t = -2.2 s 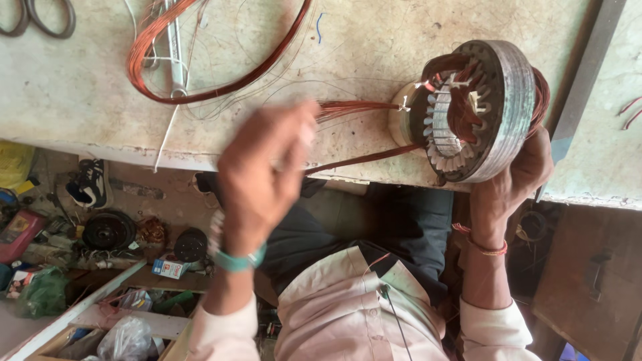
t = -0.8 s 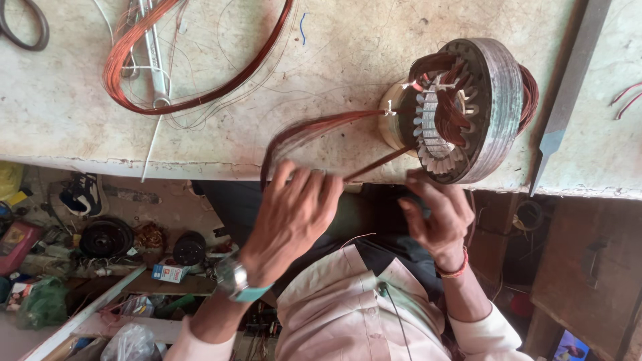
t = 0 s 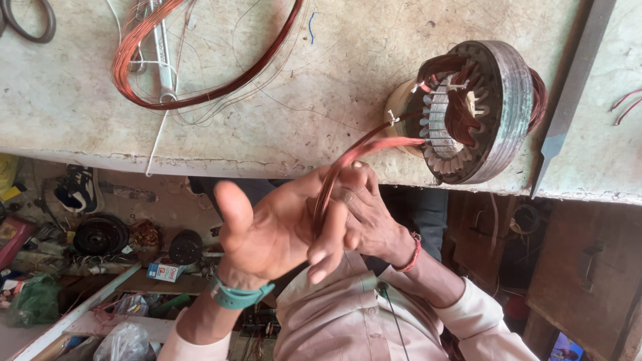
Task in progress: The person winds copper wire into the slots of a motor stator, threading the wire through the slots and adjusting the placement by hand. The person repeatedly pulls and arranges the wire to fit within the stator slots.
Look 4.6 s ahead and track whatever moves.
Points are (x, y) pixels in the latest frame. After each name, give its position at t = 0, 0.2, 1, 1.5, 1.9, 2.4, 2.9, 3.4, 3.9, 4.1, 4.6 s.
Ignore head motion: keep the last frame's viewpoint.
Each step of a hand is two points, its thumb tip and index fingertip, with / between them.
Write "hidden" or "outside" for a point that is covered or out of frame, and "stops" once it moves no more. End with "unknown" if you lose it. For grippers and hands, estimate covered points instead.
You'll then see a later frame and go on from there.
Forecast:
small copper wire coil: (346, 165) (348, 147) (375, 169) (400, 150) (411, 145) (415, 148) (406, 152) (410, 154) (423, 151) (414, 153) (411, 155)
left hand: (215, 183)/(362, 179) (218, 152)/(365, 145) (332, 148)/(362, 101) (399, 101)/(393, 113) (441, 109)/(416, 107) (438, 98)/(433, 87) (429, 112)/(444, 81) (422, 111)/(445, 89) (434, 117)/(423, 111) (425, 105)/(433, 87) (429, 100)/(425, 96)
right hand: (325, 230)/(318, 196) (323, 231)/(320, 201) (396, 206)/(379, 203) (384, 210)/(369, 186) (497, 166)/(501, 163) (449, 133)/(453, 107) (469, 128)/(480, 93) (473, 137)/(491, 115) (469, 123)/(495, 95) (492, 122)/(528, 84) (471, 110)/(524, 65)

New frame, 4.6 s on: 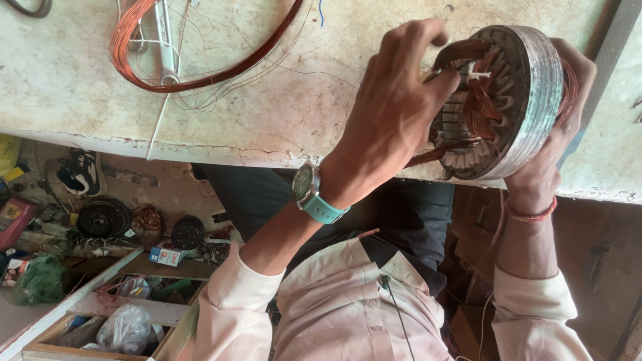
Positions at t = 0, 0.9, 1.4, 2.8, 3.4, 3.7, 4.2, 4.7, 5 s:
small copper wire coil: (424, 150) (420, 153) (425, 151) (426, 150) (428, 150) (432, 151) (426, 147) (390, 115) (391, 114)
left hand: (443, 91)/(440, 86) (413, 94)/(441, 75) (442, 87)/(436, 74) (424, 93)/(428, 82) (421, 98)/(426, 85) (431, 106)/(430, 85) (414, 102)/(432, 81) (446, 171)/(445, 136) (426, 155)/(440, 131)
right hand: (487, 101)/(546, 54) (471, 100)/(508, 52) (473, 101)/(504, 67) (482, 118)/(522, 81) (474, 116)/(503, 74) (479, 119)/(516, 74) (473, 114)/(499, 84) (489, 140)/(494, 123) (500, 130)/(503, 111)

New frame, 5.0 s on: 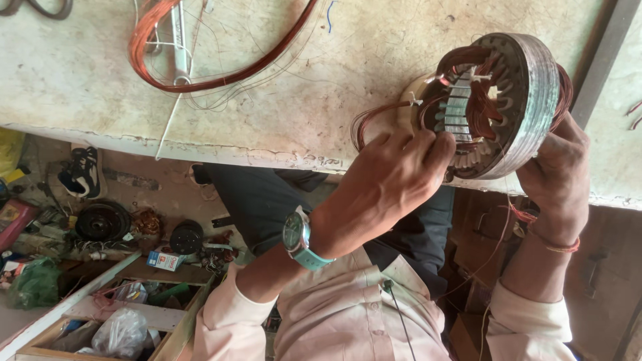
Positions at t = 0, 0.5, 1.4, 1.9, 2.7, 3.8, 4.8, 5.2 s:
small copper wire coil: (393, 118) (396, 112) (390, 107) (386, 106) (385, 107) (382, 106) stops
left hand: (427, 159)/(441, 135) (428, 141)/(431, 138) (429, 133)/(442, 121) (430, 136)/(446, 116) (446, 150)/(446, 123) (435, 152)/(437, 127) (436, 150)/(429, 133) (437, 155)/(434, 129)
right hand: (499, 135)/(501, 117) (503, 135)/(504, 118) (496, 137)/(503, 123) (487, 143)/(494, 119) (493, 143)/(490, 124) (491, 143)/(490, 123) (494, 141)/(491, 133) (506, 148)/(496, 139)

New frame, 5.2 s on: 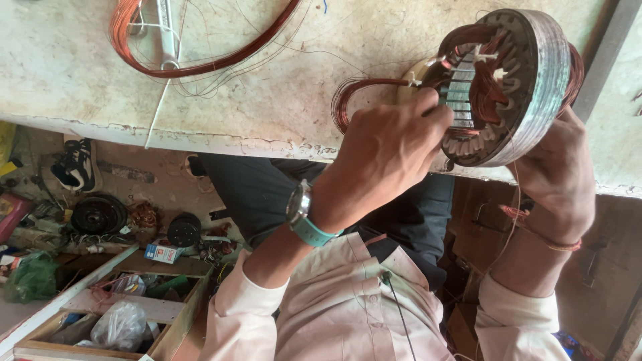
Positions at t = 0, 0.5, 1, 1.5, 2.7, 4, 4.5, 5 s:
small copper wire coil: (377, 93) (378, 92) (377, 94) (374, 91) (374, 91) (377, 96) (348, 98) (348, 95)
left hand: (437, 144)/(434, 117) (446, 132)/(436, 115) (443, 135)/(432, 121) (444, 127)/(433, 122) (425, 134)/(420, 121) (410, 134)/(432, 111) (432, 97)/(428, 75) (435, 79)/(429, 76)
right hand: (509, 136)/(498, 127) (493, 129)/(496, 109) (498, 136)/(490, 118) (503, 141)/(496, 116) (487, 137)/(488, 124) (478, 127)/(525, 111) (469, 131)/(524, 117) (478, 132)/(524, 117)

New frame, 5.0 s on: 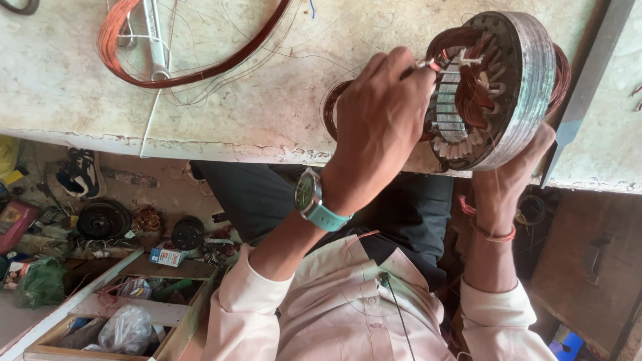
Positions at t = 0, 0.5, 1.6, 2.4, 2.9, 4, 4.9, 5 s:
round metal motor stator: (493, 90) (486, 87) (477, 90) (482, 92) (480, 92) (483, 92) stops
small copper wire coil: (340, 98) (340, 97) (372, 110) (407, 116) (384, 124) (407, 133) (427, 101) (430, 101)
left hand: (427, 80)/(421, 77) (420, 98)/(426, 75) (382, 153)/(382, 140) (334, 79)/(383, 80) (349, 107)/(356, 88) (408, 135)/(400, 108) (417, 83)/(410, 66) (415, 84)/(407, 70)
right hand: (475, 130)/(522, 114) (468, 114)/(479, 100) (452, 166)/(457, 145) (433, 173)/(460, 117) (427, 173)/(449, 134) (427, 177)/(442, 132) (420, 168)/(438, 133) (421, 168)/(441, 135)

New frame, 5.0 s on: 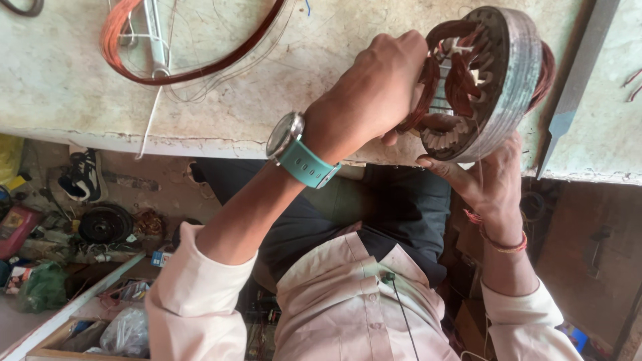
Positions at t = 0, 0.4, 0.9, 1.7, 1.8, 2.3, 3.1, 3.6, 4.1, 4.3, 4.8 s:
round metal motor stator: (481, 84) (484, 83) (482, 81) (481, 79) (481, 79) (484, 82) (492, 84) (493, 86) stops
small copper wire coil: (425, 96) (440, 101) (434, 99) (432, 94) (432, 92) (439, 94) (441, 94) (447, 96) stops
left hand: (410, 80)/(403, 65) (424, 68)/(419, 66) (415, 73)/(409, 63) (407, 73)/(406, 63) (407, 73)/(406, 60) (429, 82)/(404, 69) (424, 126)/(416, 108) (408, 122)/(420, 106) (415, 124)/(424, 105) (423, 125)/(425, 108) (437, 122)/(430, 111)
right hand: (417, 162)/(437, 129) (419, 162)/(440, 131) (475, 140)/(470, 107) (475, 117)/(468, 71) (484, 106)/(476, 65) (500, 99)/(493, 80) (519, 71)/(489, 66) (511, 99)/(500, 86) (475, 122)/(485, 103) (480, 119)/(487, 110) (478, 123)/(489, 110)

